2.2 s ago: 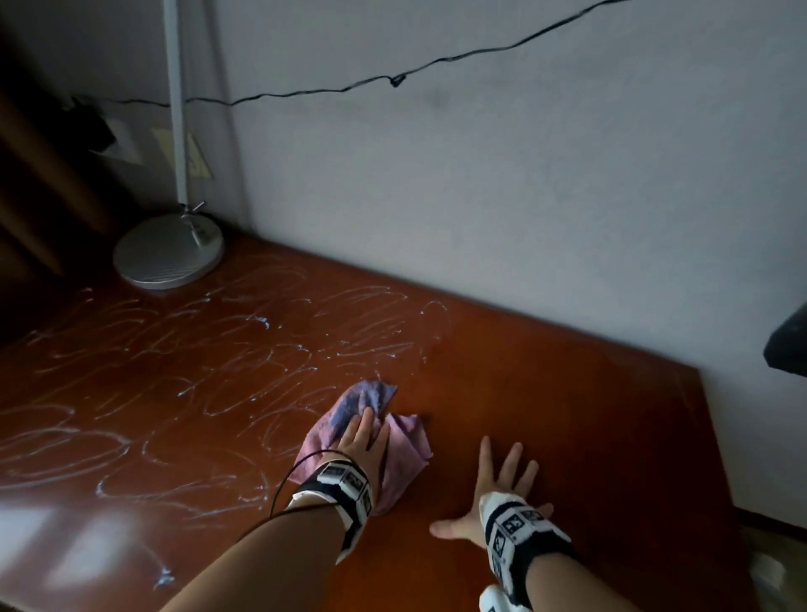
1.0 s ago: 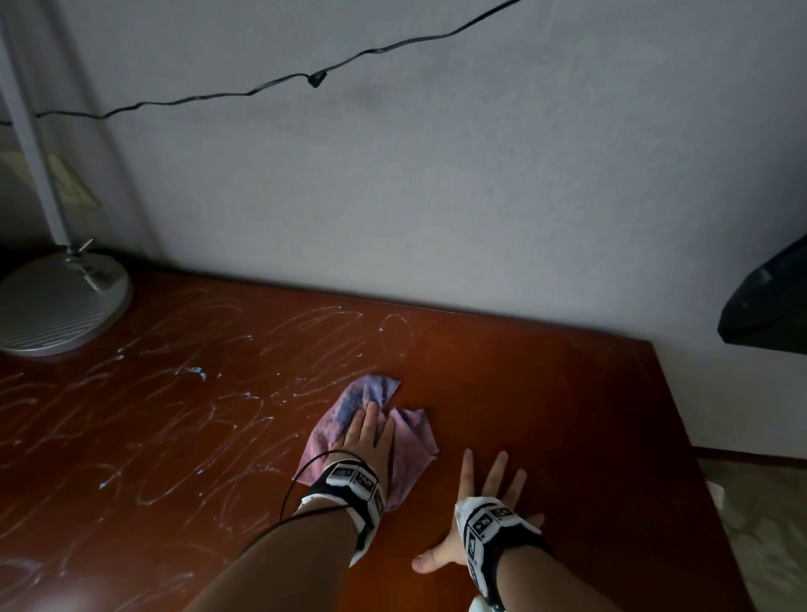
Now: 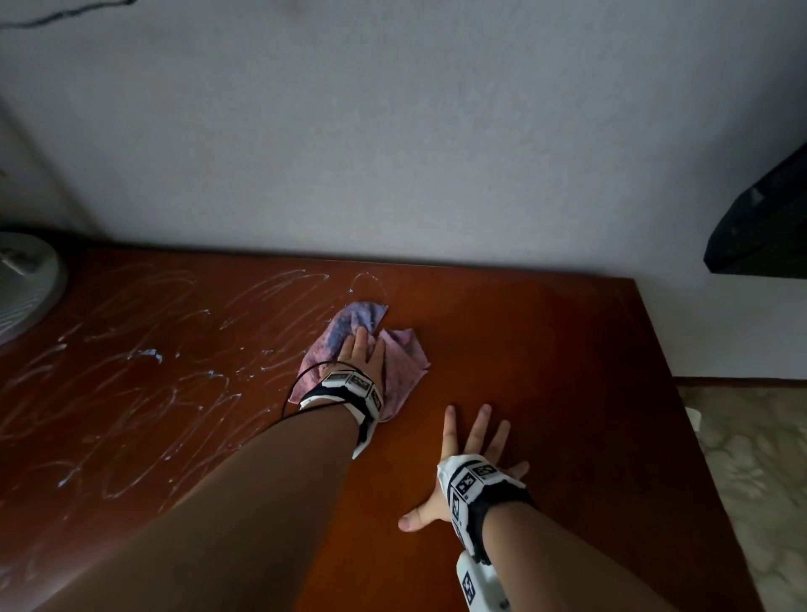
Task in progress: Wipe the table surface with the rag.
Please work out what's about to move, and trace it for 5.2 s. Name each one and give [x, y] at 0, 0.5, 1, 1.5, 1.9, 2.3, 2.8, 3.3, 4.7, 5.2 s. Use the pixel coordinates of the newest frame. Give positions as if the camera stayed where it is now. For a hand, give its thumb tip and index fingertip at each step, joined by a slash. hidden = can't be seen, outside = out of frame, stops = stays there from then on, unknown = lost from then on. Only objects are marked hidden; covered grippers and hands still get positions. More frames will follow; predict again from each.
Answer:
pink and purple rag: [363, 360] [366, 335] [371, 317] [358, 323] [351, 322] [347, 298] [336, 296] [328, 311] [292, 494] [280, 515]
left hand: [374, 406]/[378, 336] [380, 367]/[375, 310] [386, 343]/[379, 292] [377, 357]/[370, 306] [372, 353]/[356, 304] [369, 319]/[349, 278] [358, 313]/[340, 285] [351, 331]/[331, 288] [349, 536]/[297, 456] [329, 565]/[281, 476]
right hand: [395, 525]/[451, 409] [397, 526]/[450, 408] [401, 519]/[457, 404] [452, 497]/[461, 398] [414, 475]/[465, 399] [452, 445]/[453, 395] [406, 516]/[460, 406] [395, 527]/[453, 408] [390, 533]/[454, 404] [391, 534]/[453, 404]

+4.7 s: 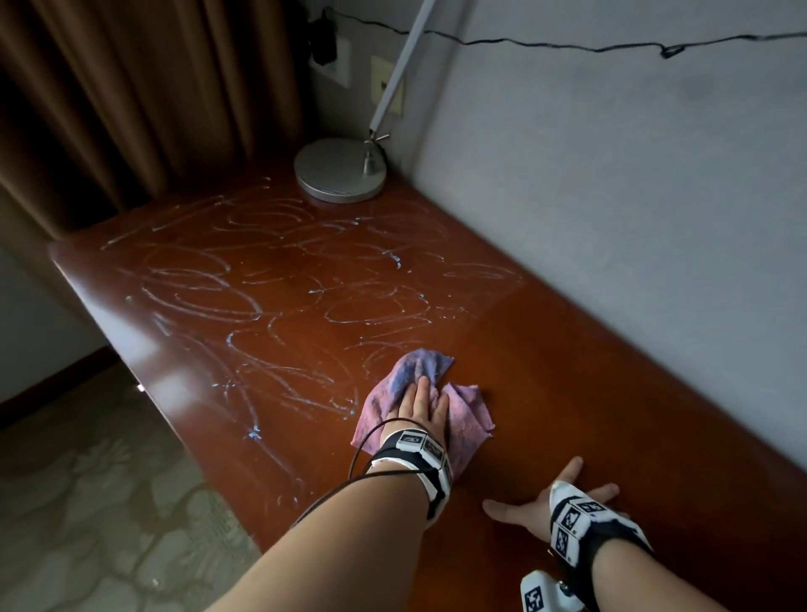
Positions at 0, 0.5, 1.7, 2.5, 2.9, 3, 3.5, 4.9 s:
pink and purple rag: [422, 411] [407, 417] [334, 467] [304, 486] [298, 460] [298, 465] [289, 421] [265, 414]
left hand: [441, 475]/[442, 390] [414, 480]/[424, 393] [349, 520]/[349, 429] [335, 562]/[327, 465] [334, 486]/[308, 418] [334, 514]/[310, 446] [326, 450]/[300, 390] [300, 451]/[286, 406]
right hand: [474, 501]/[587, 460] [476, 502]/[585, 460] [398, 513]/[513, 454] stops

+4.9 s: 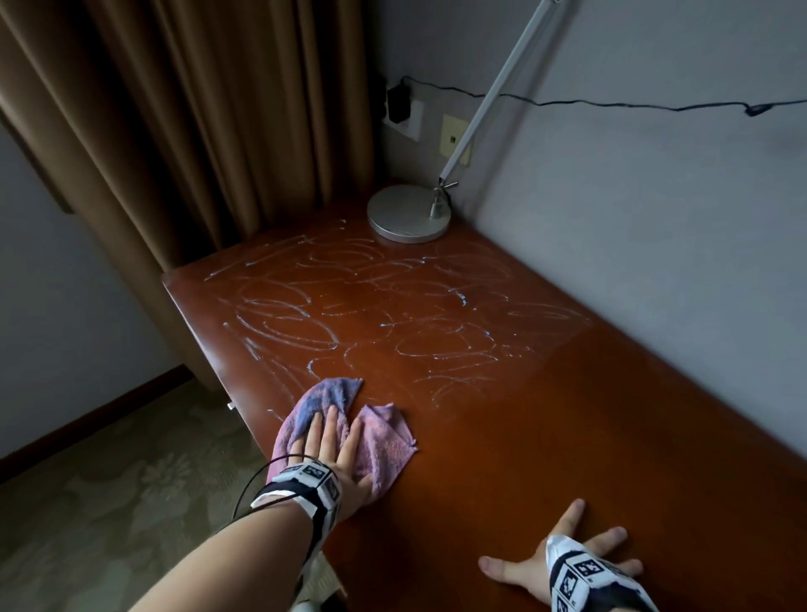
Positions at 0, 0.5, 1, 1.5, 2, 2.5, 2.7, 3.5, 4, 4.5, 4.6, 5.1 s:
pink and purple rag: [342, 439] [332, 439] [339, 440] [359, 447] [380, 449] [414, 440] [438, 407] [460, 431] [487, 390] [496, 385] [505, 377] [526, 364]
left hand: [376, 478]/[358, 433] [361, 470]/[342, 410] [375, 472]/[347, 414] [392, 482]/[370, 420] [409, 488]/[393, 422] [443, 478]/[429, 416] [461, 448]/[451, 392] [486, 473]/[476, 411] [516, 430]/[505, 380] [521, 425]/[521, 376] [529, 415]/[529, 369] [548, 401]/[551, 360]
right hand: [470, 551]/[594, 507] [469, 549]/[593, 508] [466, 560]/[586, 507] [472, 556]/[587, 504] [477, 558]/[587, 505] [473, 557]/[587, 504] [475, 561]/[585, 505] [474, 557]/[585, 505] [474, 563]/[582, 511] [514, 493]/[599, 434] [517, 492]/[601, 434] [517, 452]/[615, 425]

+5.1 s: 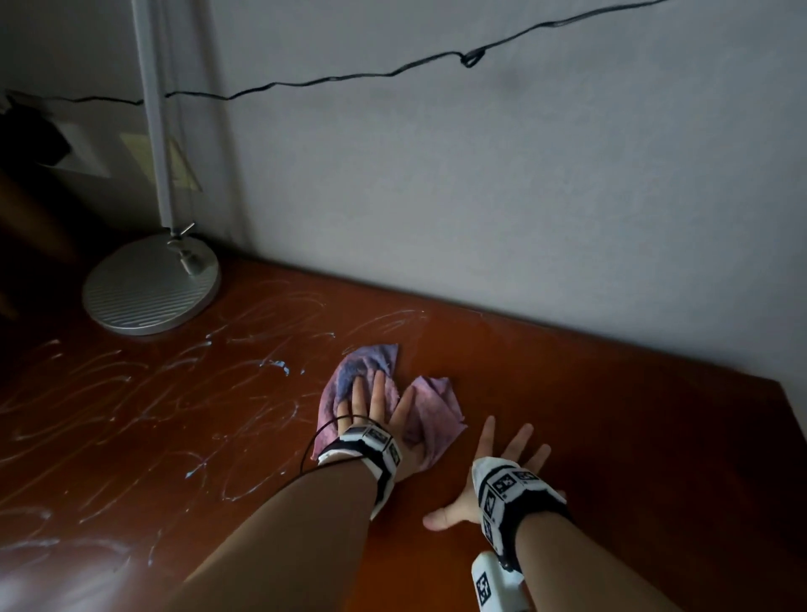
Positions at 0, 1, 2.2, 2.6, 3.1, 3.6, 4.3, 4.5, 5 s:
pink and purple rag: [386, 408] [396, 366] [426, 323] [423, 344] [379, 370] [336, 422] [306, 505] [301, 497] [269, 541]
left hand: [426, 439]/[409, 385] [437, 392]/[411, 347] [462, 342]/[443, 301] [458, 366]/[439, 323] [413, 393]/[394, 347] [382, 439]/[350, 390] [358, 524]/[315, 464] [355, 515]/[307, 460] [328, 552]/[272, 500]
right hand: [423, 527]/[492, 417] [421, 523]/[494, 421] [424, 522]/[494, 421] [420, 525]/[495, 417] [432, 503]/[498, 407] [426, 513]/[493, 416] unknown

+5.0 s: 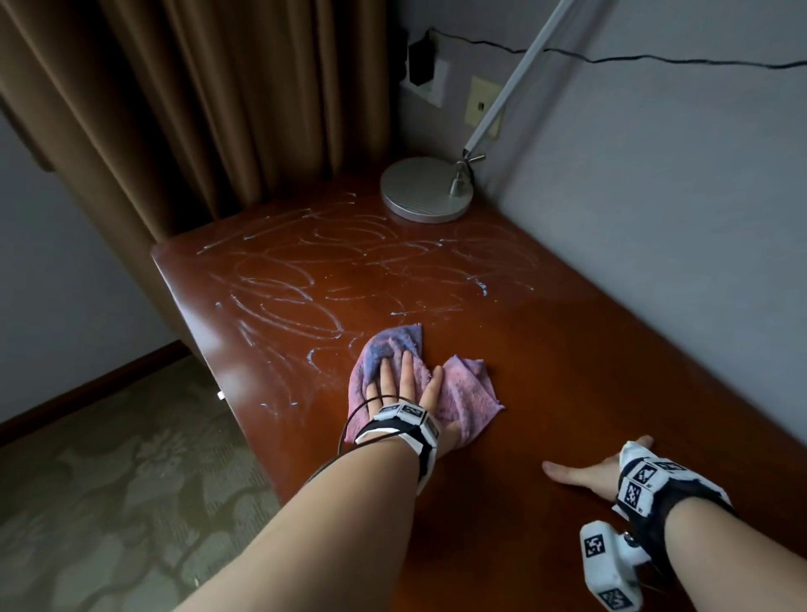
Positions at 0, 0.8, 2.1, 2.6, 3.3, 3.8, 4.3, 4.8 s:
pink and purple rag: [421, 389] [321, 416] [315, 386] [299, 387] [302, 422] [335, 397] [395, 379] [422, 365]
left hand: [457, 426]/[436, 365] [354, 449]/[332, 387] [339, 367]/[293, 332] [315, 372]/[266, 337] [319, 413]/[294, 359] [356, 408]/[359, 343] [405, 391]/[422, 330] [431, 375]/[452, 316]
right hand: [538, 453]/[652, 439] [447, 448]/[556, 402] [446, 443]/[562, 405] [444, 448]/[559, 406] [445, 443]/[559, 404] [442, 406]/[559, 401] [439, 404]/[554, 401] [461, 397]/[567, 381]

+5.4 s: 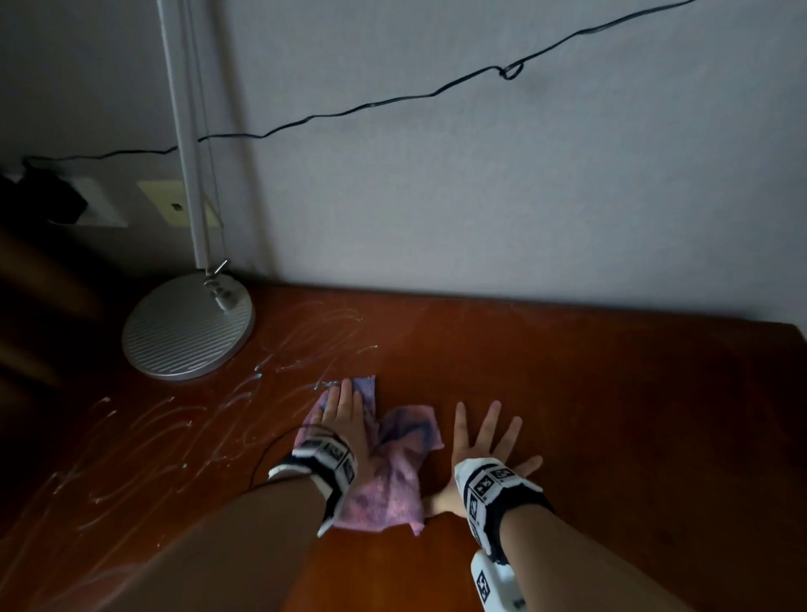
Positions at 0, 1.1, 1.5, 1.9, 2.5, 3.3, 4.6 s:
pink and purple rag: [375, 454] [423, 374] [408, 374] [391, 377] [385, 375] [378, 416] [358, 375]
left hand: [385, 452]/[351, 385] [427, 374]/[407, 323] [398, 361]/[367, 318] [385, 379]/[349, 333] [381, 371]/[334, 328] [386, 424]/[320, 372] [365, 372]/[321, 318]
right hand: [434, 496]/[466, 402] [409, 519]/[457, 409] [411, 517]/[461, 408] [407, 516]/[463, 403] [405, 517]/[465, 403] [401, 522]/[460, 406] [399, 517]/[464, 401]

